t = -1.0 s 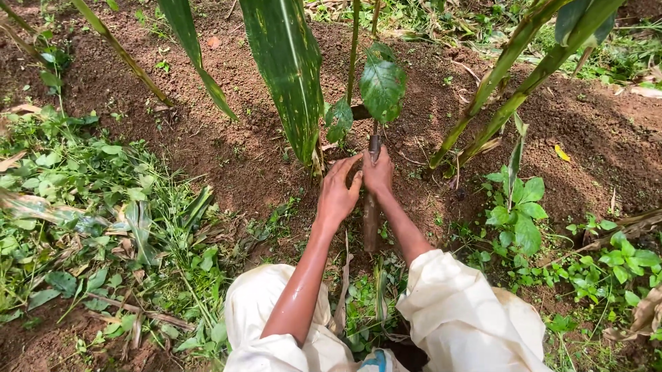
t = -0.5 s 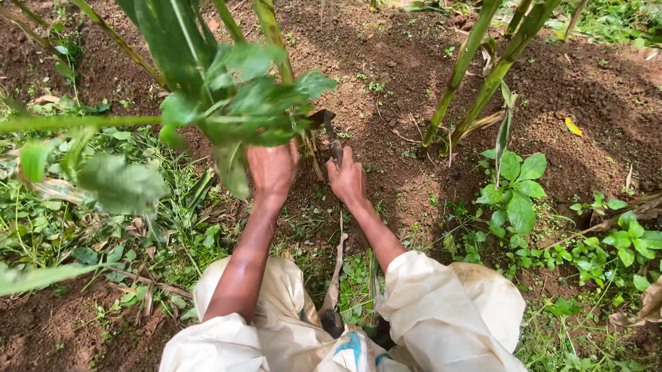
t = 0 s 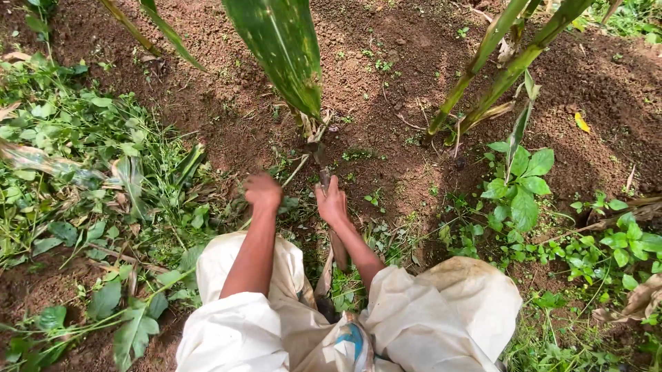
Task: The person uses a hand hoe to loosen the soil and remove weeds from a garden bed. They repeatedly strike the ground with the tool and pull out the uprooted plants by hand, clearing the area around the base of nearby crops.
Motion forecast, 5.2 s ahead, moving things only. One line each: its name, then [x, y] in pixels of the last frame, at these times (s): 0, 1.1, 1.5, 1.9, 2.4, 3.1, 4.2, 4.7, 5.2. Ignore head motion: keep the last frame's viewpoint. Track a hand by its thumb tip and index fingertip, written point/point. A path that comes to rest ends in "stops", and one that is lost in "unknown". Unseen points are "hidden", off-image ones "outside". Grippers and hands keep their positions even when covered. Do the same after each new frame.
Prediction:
hand hoe with wooden handle: [326, 182] [364, 166] [362, 150] [366, 131] [370, 127] [355, 143] [406, 204] [438, 226] [444, 244]
long-stemmed leafy green weed: [246, 223] [324, 172] [329, 174] [329, 177] [331, 179] [332, 184] [344, 228] [366, 206] [370, 208]
small curled dry corn leaf: [323, 126] [323, 126] [323, 126] [323, 126] [323, 126] [323, 126] [331, 185] [336, 171] [338, 176]
left hand: [267, 188]/[263, 182] [320, 189]/[323, 189] [323, 192]/[325, 193] [324, 194]/[324, 195] [325, 202]/[325, 200] [326, 212]/[323, 210] [325, 248]/[322, 243] [346, 223]/[347, 223] [352, 225]/[354, 224]
right hand: [317, 189]/[325, 180] [353, 162]/[357, 163] [352, 152]/[351, 156] [354, 124]/[357, 120] [356, 121]/[358, 116] [346, 145]/[349, 144] [394, 204]/[394, 210] [424, 217]/[430, 222] [432, 237]/[438, 239]

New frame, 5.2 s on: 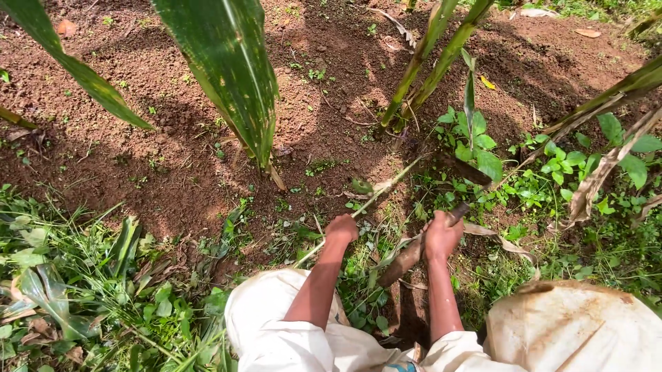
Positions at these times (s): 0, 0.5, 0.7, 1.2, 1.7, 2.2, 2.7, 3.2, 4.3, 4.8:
hand hoe with wooden handle: [452, 218] [440, 193] [445, 199] [436, 192] [418, 190] [397, 190] [422, 163] [404, 184] [420, 189] [443, 193]
long-stemmed leafy green weed: [357, 213] [355, 212] [350, 235] [326, 204] [347, 186] [341, 212] [343, 212] [343, 216] [333, 187] [346, 183]
small curled dry corn leaf: [376, 189] [397, 172] [404, 193] [355, 169] [369, 146] [386, 164] stops
left hand: [350, 235]/[350, 234] [352, 228]/[344, 237] [335, 264]/[331, 258] [325, 215]/[322, 228] [350, 195]/[345, 209] [348, 224]/[337, 239] [345, 228]/[333, 240] [347, 230]/[334, 240] [339, 197]/[335, 210] [344, 193]/[325, 178]
right hand: [440, 216]/[444, 216] [431, 204]/[435, 200] [437, 206]/[438, 204] [431, 201]/[428, 197] [413, 198]/[412, 193] [390, 191]/[390, 192] [412, 172]/[417, 159] [397, 190]/[400, 184] [411, 197]/[413, 193] [432, 200]/[435, 201]

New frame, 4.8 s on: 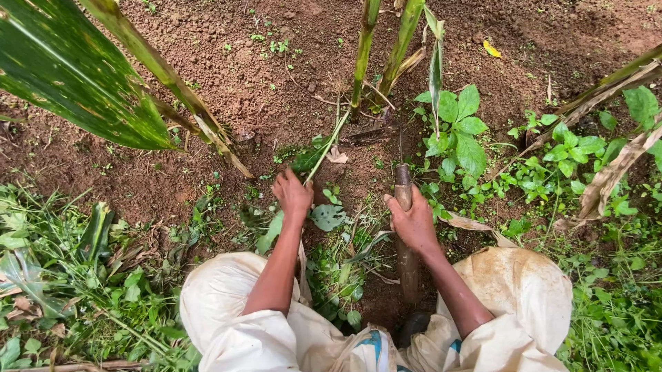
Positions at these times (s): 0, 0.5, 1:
hand hoe with wooden handle: [402, 191] [389, 186] [371, 180]
long-stemmed leafy green weed: [311, 174] [306, 194] [316, 196]
left hand: [308, 185]/[288, 168] [306, 216]/[302, 228] [319, 214]/[315, 226]
right hand: [389, 200]/[394, 200] [378, 191]/[382, 186] [357, 183]/[361, 177]

